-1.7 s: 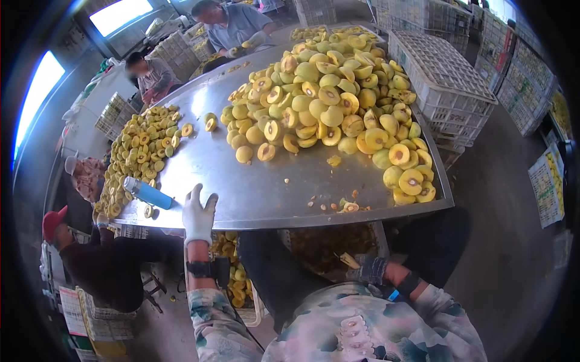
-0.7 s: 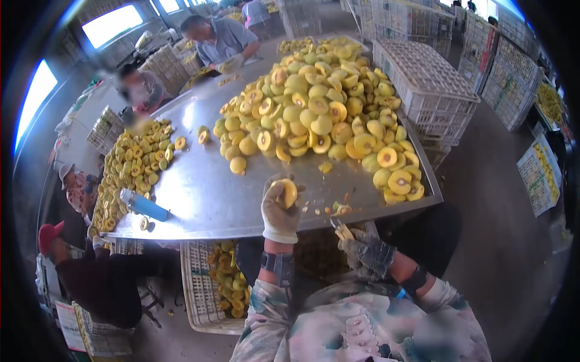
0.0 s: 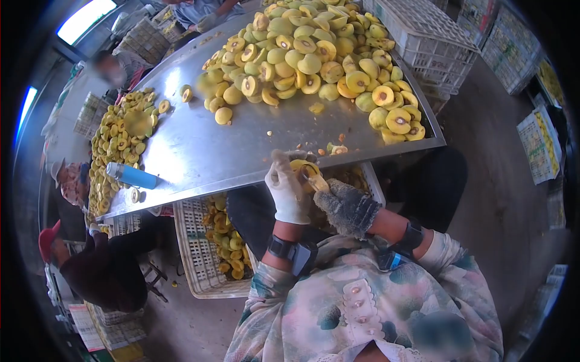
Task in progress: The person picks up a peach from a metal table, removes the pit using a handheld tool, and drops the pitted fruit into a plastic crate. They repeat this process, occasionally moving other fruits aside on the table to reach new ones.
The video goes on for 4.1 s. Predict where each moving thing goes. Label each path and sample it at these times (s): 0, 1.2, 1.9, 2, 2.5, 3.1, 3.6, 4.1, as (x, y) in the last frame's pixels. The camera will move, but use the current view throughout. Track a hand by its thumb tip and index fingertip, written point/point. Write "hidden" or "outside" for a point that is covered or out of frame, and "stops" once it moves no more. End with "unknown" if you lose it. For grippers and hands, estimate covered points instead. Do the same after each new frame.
wooden-handled pitting tool: (317, 182) (323, 195) (324, 193) (326, 194) (329, 192) (331, 202) (342, 201) hidden
yellow peach half: (305, 172) (313, 181) (319, 179) (321, 179) (324, 177) (333, 178) (220, 223) hidden
left hand: (276, 152)/(303, 157) (295, 159)/(312, 170) (307, 164)/(320, 165) (307, 161)/(319, 163) (314, 157)/(327, 165) (321, 154)/(334, 163) (217, 206)/(218, 203) (233, 100)/(217, 91)
right hand: (317, 204)/(314, 199) (326, 208)/(322, 214) (329, 204)/(324, 211) (331, 203)/(325, 212) (335, 205)/(327, 213) (343, 205)/(332, 220) (342, 218)/(343, 215) (354, 215)/(346, 203)

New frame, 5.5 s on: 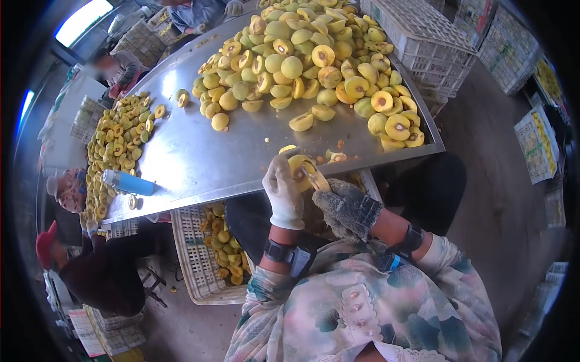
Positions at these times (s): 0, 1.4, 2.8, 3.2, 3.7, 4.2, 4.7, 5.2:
wooden-handled pitting tool: (317, 180) (329, 194) (334, 205) (346, 197) (355, 196) (331, 185) (305, 194) (309, 203)
yellow peach half: (301, 170) (322, 180) (254, 221) (252, 216) hidden hidden hidden hidden
yellow peach half: (289, 151) (289, 151) (289, 151) (289, 151) (293, 152) (269, 173) (274, 193) (298, 190)
left hand: (276, 158)/(298, 152) (314, 163)/(319, 165) (241, 202)/(255, 203) (234, 201)/(246, 197) (303, 161)/(295, 145) (274, 160)/(277, 153) (258, 178)/(280, 170) (277, 173)/(301, 171)
right hand: (315, 195)/(313, 197) (346, 208)/(327, 209) (331, 220)/(330, 218) (344, 207)/(347, 210) (367, 204)/(361, 208) (338, 202)/(328, 201) (314, 229)/(306, 217) (322, 213)/(313, 219)

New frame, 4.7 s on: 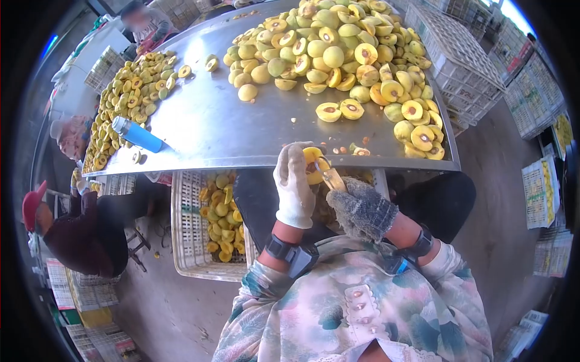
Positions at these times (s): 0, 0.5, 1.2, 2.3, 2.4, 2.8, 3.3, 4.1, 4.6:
wooden-handled pitting tool: (332, 178) (335, 187) (349, 206) (370, 164) (364, 165) (353, 172) (353, 186) (344, 196) (355, 194)
yellow peach half: (312, 166) (331, 169) hidden hidden hidden hidden hidden hidden hidden
yellow peach half: (328, 112) (328, 112) (328, 112) (336, 135) (338, 144) (342, 159) (348, 169) (350, 176) hidden
left hand: (291, 150)/(312, 148) (310, 149)/(332, 155) (244, 165)/(229, 160) (324, 114)/(341, 114) (316, 119)/(343, 121) (329, 139)/(341, 138) (337, 146)/(346, 149) (340, 151)/(356, 162) (269, 132)/(244, 107)
right hand: (333, 215)/(326, 201) (347, 199)/(336, 204) (348, 217)/(350, 213) (366, 179)/(364, 186) (359, 179)/(356, 185) (348, 187)/(343, 191) (355, 201)/(347, 203) (362, 206)/(352, 221) (359, 202)/(351, 209)

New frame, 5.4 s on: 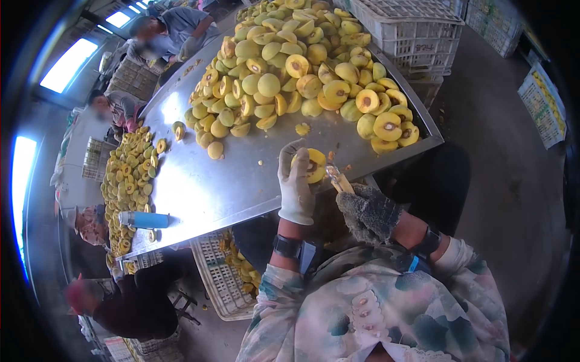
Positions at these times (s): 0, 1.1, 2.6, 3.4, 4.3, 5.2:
wooden-handled pitting tool: (340, 182) (319, 217) (341, 225) (346, 199) (307, 211) (313, 223)
yellow peach half: (314, 166) (300, 206) hidden hidden hidden hidden
yellow peach half: hidden hidden hidden (248, 144) (289, 205) (300, 215)
left hand: (307, 156)/(306, 148) (269, 196)/(296, 180) (199, 206)/(183, 202) (240, 141)/(246, 138) (256, 200)/(286, 184) (270, 208)/(297, 190)
right hand: (340, 197)/(338, 202) (323, 247)/(315, 234) (350, 241)/(344, 234) (351, 211)/(349, 212) (305, 227)/(306, 225) (325, 232)/(311, 232)

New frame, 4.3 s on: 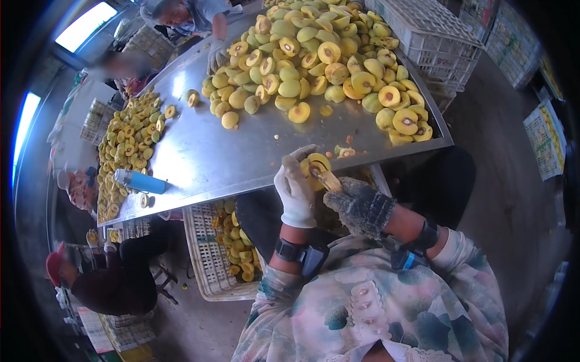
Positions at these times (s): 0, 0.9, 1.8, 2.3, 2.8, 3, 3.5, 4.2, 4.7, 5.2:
wooden-handled pitting tool: (329, 181) (334, 193) (340, 194) (329, 205) (341, 212) (342, 213) (364, 191) (349, 197) (336, 201) (338, 211)
yellow peach half: (315, 169) (322, 183) (336, 178) (331, 184) hidden hidden hidden hidden hidden hidden
yellow peach half: (299, 112) (299, 112) (299, 112) (299, 112) (299, 112) (299, 112) (312, 114) (313, 172) (325, 185) (336, 188)
left hand: (286, 157)/(312, 151) (296, 170)/(321, 160) (328, 157)/(336, 162) (310, 164)/(335, 167) (225, 197)/(218, 196) (231, 156)/(218, 153) (308, 112)/(295, 104) (312, 170)/(304, 155) (309, 178)/(310, 173) (318, 172)/(332, 173)
right hand: (325, 197)/(325, 196) (345, 203)/(330, 204) (356, 201)/(340, 210) (350, 210)/(332, 220) (342, 222)/(343, 224) (346, 219)/(345, 220) (371, 200)/(360, 207) (364, 212)/(348, 213) (337, 215)/(333, 219) (361, 218)/(341, 220)

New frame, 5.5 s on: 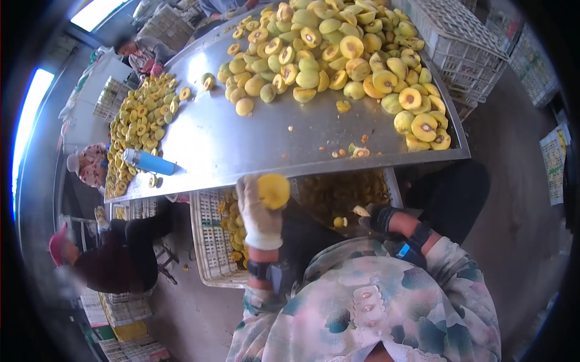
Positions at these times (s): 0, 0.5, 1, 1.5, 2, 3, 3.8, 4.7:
wooden-handled pitting tool: (361, 211) (360, 204) (359, 196) (357, 184) (326, 189) (344, 204) (363, 202) (374, 197)
greenish-yellow peach half: (307, 79) (307, 79) (313, 83) (296, 140) (312, 174) (342, 186) (252, 203) hidden
round pale yellow peach half: (245, 107) (245, 107) (245, 107) (245, 107) (245, 107) (245, 107) (245, 107) (273, 105)
left hand: (248, 180)/(254, 178) (265, 110)/(249, 103) (322, 86)/(312, 79) (275, 130)/(289, 119) (281, 159)/(304, 153) (324, 157)/(342, 167) (235, 188)/(249, 185) (275, 103)/(265, 97)
right hand: (360, 224)/(365, 217) (365, 216)/(359, 207) (363, 207)/(360, 205) (356, 207)/(354, 195) (320, 206)/(319, 202) (352, 221)/(339, 222) (362, 220)/(364, 218) (377, 212)/(375, 218)

